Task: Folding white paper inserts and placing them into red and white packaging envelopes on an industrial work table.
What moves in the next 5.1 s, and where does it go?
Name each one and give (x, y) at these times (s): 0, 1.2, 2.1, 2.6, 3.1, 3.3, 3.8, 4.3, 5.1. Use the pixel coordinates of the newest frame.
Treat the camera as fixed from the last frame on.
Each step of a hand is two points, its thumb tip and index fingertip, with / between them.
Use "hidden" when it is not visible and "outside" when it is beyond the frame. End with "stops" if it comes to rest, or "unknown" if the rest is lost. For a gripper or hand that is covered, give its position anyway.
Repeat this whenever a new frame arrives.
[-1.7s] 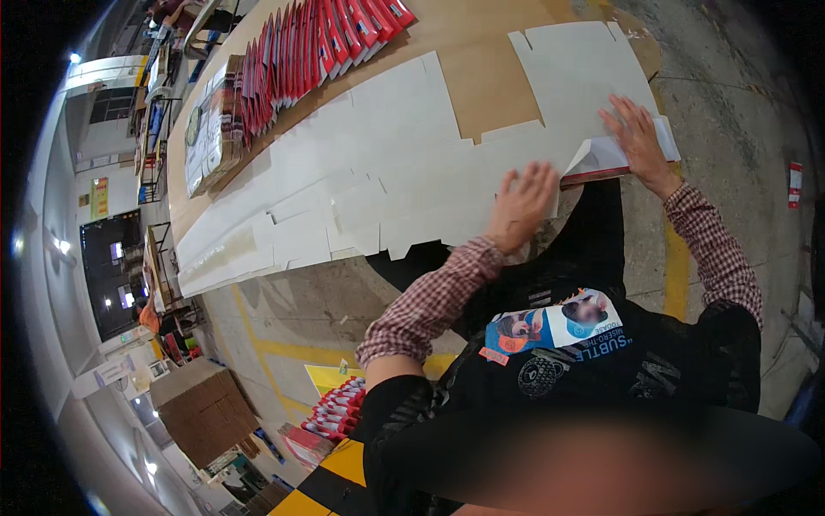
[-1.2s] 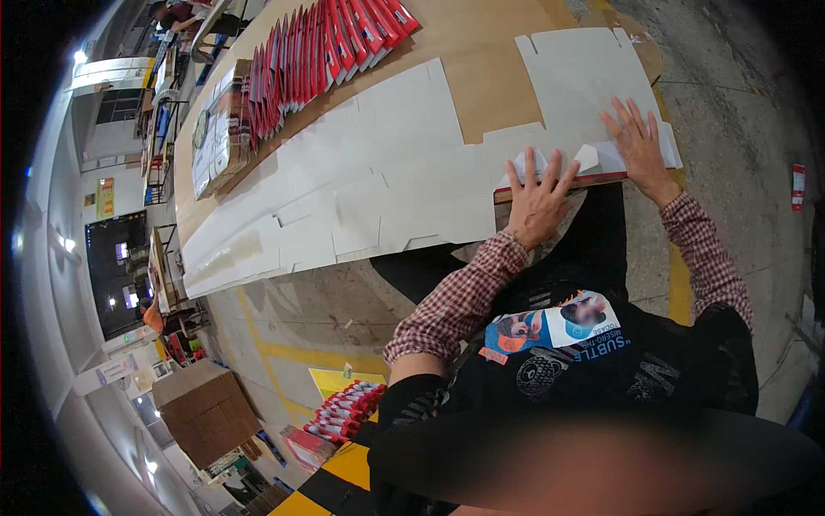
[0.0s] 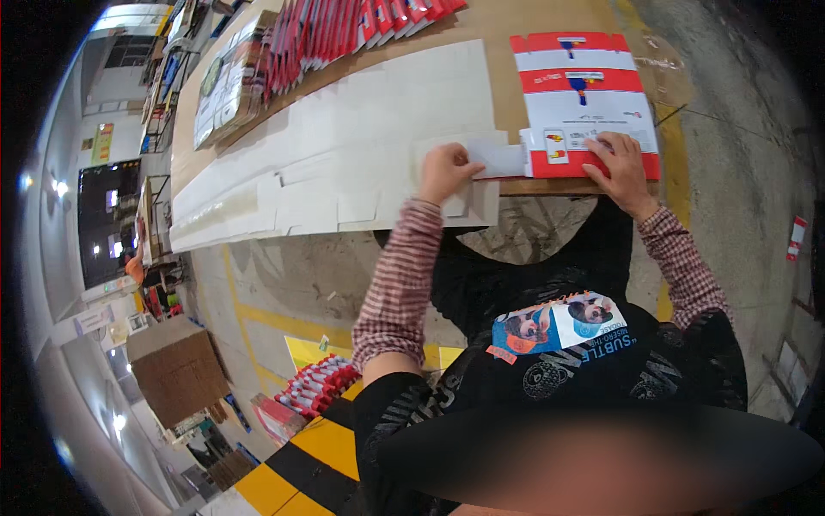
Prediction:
red and white carton blank: (580, 114) (572, 115) (578, 112) (585, 108) (585, 117) (589, 115) (640, 101) (558, 23) hidden
red and white carton blank: hidden hidden hidden hidden hidden hidden (440, 139) (440, 139) (469, 130)
left hand: (479, 168)/(465, 158) (446, 159)/(432, 131) (501, 175)/(489, 147) (541, 177)/(514, 122) (539, 178)/(524, 133) (538, 161)/(530, 126) (581, 156)/(581, 118) (521, 223)/(500, 175) (581, 192)/(592, 170)
right hand: (583, 167)/(582, 136) (520, 189)/(504, 158) (531, 195)/(510, 163) (572, 172)/(555, 135) (553, 188)/(554, 149) (571, 175)/(570, 144) (672, 153)/(670, 138) (627, 3)/outside (534, 132)/(506, 104)

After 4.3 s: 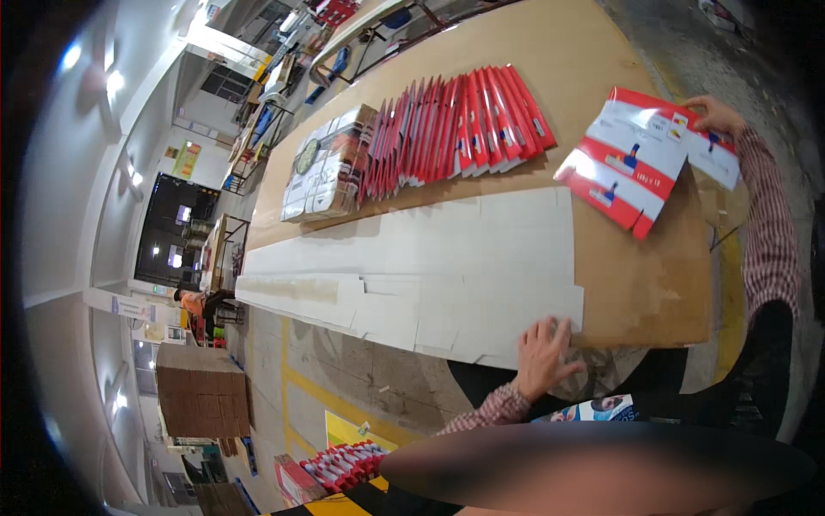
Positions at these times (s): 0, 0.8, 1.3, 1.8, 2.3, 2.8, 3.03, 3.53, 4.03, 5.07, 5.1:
red and white carton blank: (522, 271) (550, 271) (620, 272) (607, 224) (603, 233) (616, 252) (627, 248) (615, 250) stops
red and white carton blank: hidden hidden hidden (603, 321) (567, 330) (593, 321) (640, 342) stops
left hand: (582, 362)/(570, 318) (638, 340)/(650, 320) (597, 350)/(612, 320) (584, 332)/(593, 316) (626, 352)/(634, 311) (623, 371)/(631, 344) (632, 327)/(629, 296) (629, 299)/(640, 289) (631, 331)/(632, 313) (604, 346)/(614, 303) (603, 344)/(613, 303)
right hand: (693, 130)/(678, 104) (606, 285)/(585, 256) (681, 356)/(672, 312) (691, 268)/(675, 253) (708, 279)/(693, 265) (720, 292)/(702, 281) (719, 298)/(706, 286) (712, 324)/(700, 307) (705, 295)/(711, 292) unknown

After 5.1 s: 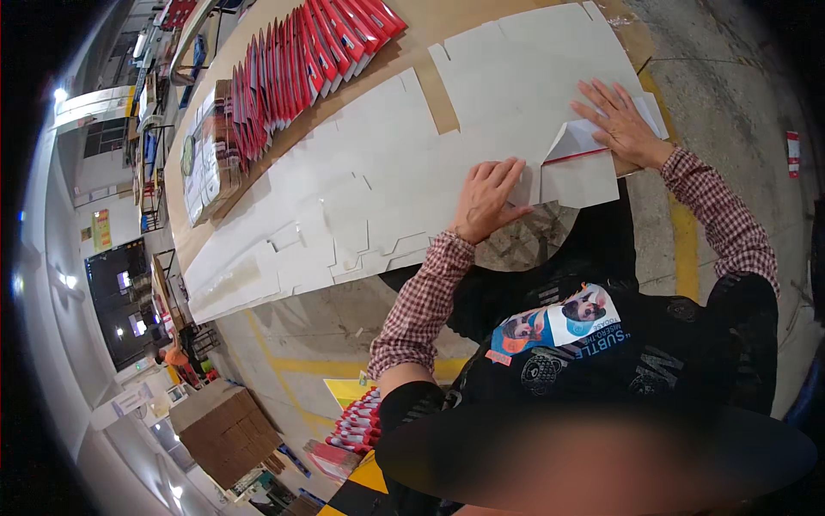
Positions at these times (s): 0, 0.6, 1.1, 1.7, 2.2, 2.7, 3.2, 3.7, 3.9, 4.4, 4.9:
red and white carton blank: (516, 114) (521, 107) (528, 106) (449, 101) (457, 99) (462, 108) (458, 114) (462, 109) (458, 113) (467, 106) (469, 107)
left hand: (530, 206)/(523, 160) (497, 171)/(489, 146) (564, 172)/(560, 133) (468, 215)/(430, 178) (436, 196)/(438, 182) (396, 197)/(387, 193) (392, 233)/(380, 203) (358, 224)/(348, 226) (358, 212)/(358, 214) (442, 200)/(397, 148) (450, 187)/(409, 147)

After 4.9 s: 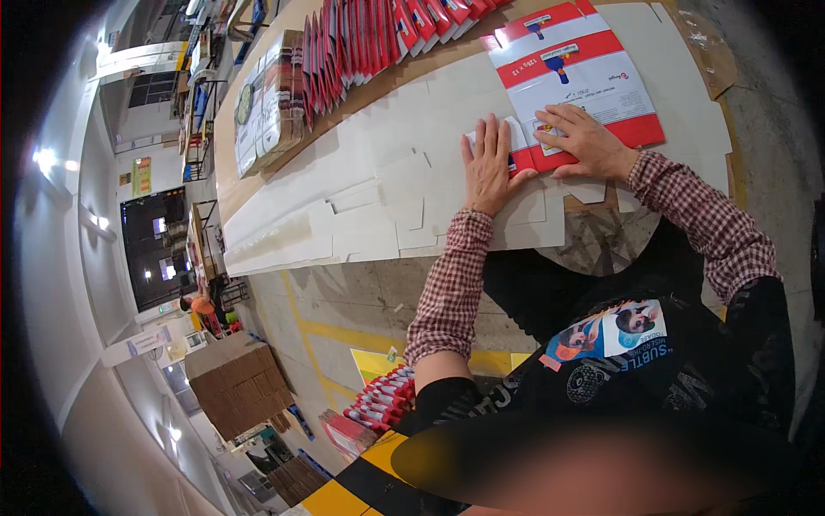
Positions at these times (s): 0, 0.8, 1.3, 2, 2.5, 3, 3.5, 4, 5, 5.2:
red and white carton blank: (571, 93) (568, 84) outside outside hidden hidden hidden hidden hidden hidden
red and white carton blank: (580, 190) (580, 190) (580, 190) (580, 190) (630, 114) (646, 132) (646, 134) (659, 136) (639, 123) (641, 120)
left hand: (540, 171)/(501, 121) (509, 141)/(499, 111) (551, 136)/(521, 103) (583, 162)/(553, 123) (564, 165)/(578, 132) (624, 175)/(621, 152) (605, 231)/(601, 181) (647, 194)/(649, 164) (588, 158)/(568, 146) (558, 164)/(540, 155)
right hand: (558, 171)/(539, 133) (678, 104)/(662, 98) (665, 47)/(653, 10) outside (698, 219)/(677, 153) (699, 142)/(692, 110) (670, 178)/(658, 139) (677, 163)/(669, 130) (663, 155)/(658, 118) (650, 149)/(645, 120)

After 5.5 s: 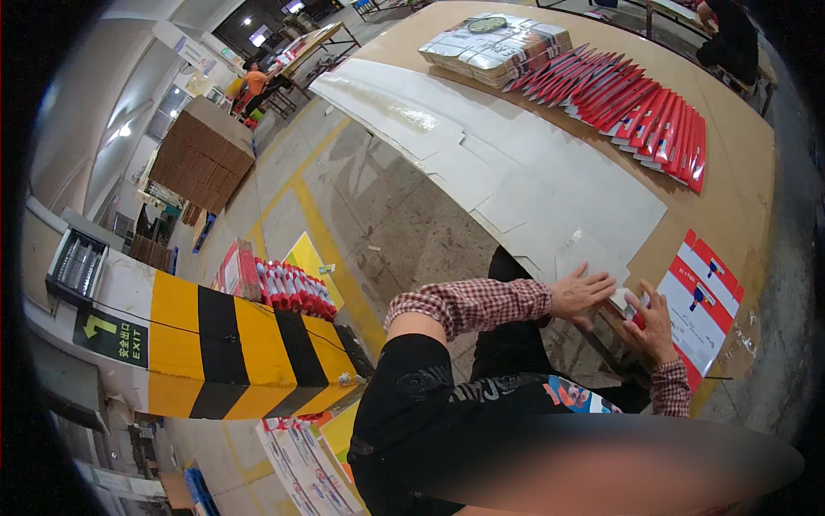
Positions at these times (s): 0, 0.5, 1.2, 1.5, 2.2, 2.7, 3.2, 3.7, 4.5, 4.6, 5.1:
red and white carton blank: (686, 307) (686, 318) (685, 322) (690, 323) (690, 330) (716, 277) (700, 172) (644, 127) hidden hidden hidden
red and white carton blank: hidden hidden hidden hidden hidden (580, 226) (580, 226) (580, 226) (565, 225) (577, 217) (655, 312)
row of folded red cartons: (619, 106) (619, 106) (619, 106) (619, 106) (619, 106) (619, 106) (619, 106) (590, 91) (580, 85) stops
left hand: (588, 321)/(608, 287) (579, 308)/(593, 294) (596, 275)/(594, 263) (626, 340)/(652, 288) (635, 329)/(656, 304) (655, 332)/(673, 294) (573, 327)/(590, 283) (584, 326)/(601, 295) (595, 318)/(603, 298) (609, 321)/(613, 313) (608, 336)/(634, 320)
right hand: (625, 321)/(631, 294) (631, 339)/(635, 311) (618, 336)/(627, 307) (639, 351)/(652, 317) (640, 360)/(662, 333) (705, 346)/(718, 330) (717, 188)/(724, 179) (618, 115)/(643, 110) (573, 158)/(572, 126) (599, 252)/(593, 217) (634, 400)/(661, 348)

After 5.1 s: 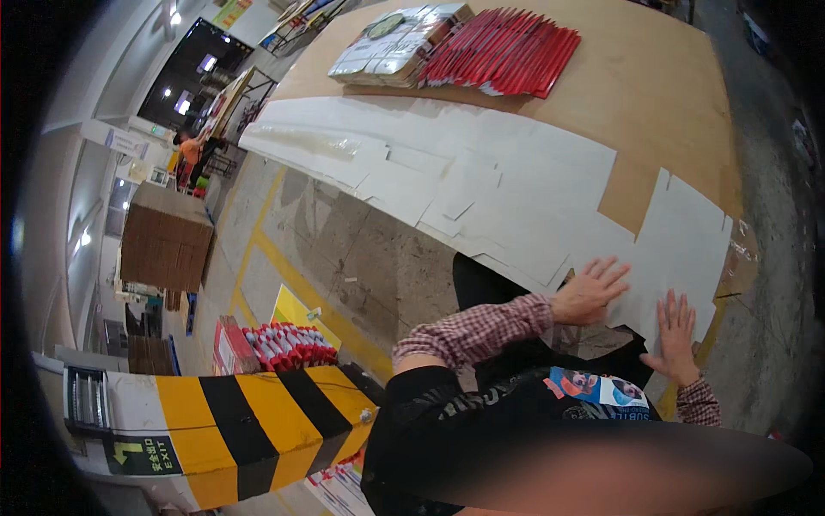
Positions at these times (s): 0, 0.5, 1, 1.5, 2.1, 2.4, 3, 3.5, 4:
red and white carton blank: (644, 268) (659, 255) (667, 266) (710, 293) (665, 244) (669, 247) (672, 270) stops
left hand: (602, 307)/(625, 284) (625, 282)/(628, 273) (608, 278)/(618, 261) (634, 373)/(682, 326) (601, 261)/(594, 247) (578, 277)/(577, 248) (550, 257)/(510, 238) (549, 269)/(543, 270) (568, 270)/(560, 259)
right hand: (647, 359)/(661, 301) (685, 298)/(692, 282) (685, 304)/(688, 280) (711, 321)/(718, 312) (653, 289)/(666, 257) (619, 280)/(623, 252) (617, 300)/(614, 277) (613, 306)/(614, 281) (615, 320)/(615, 291)

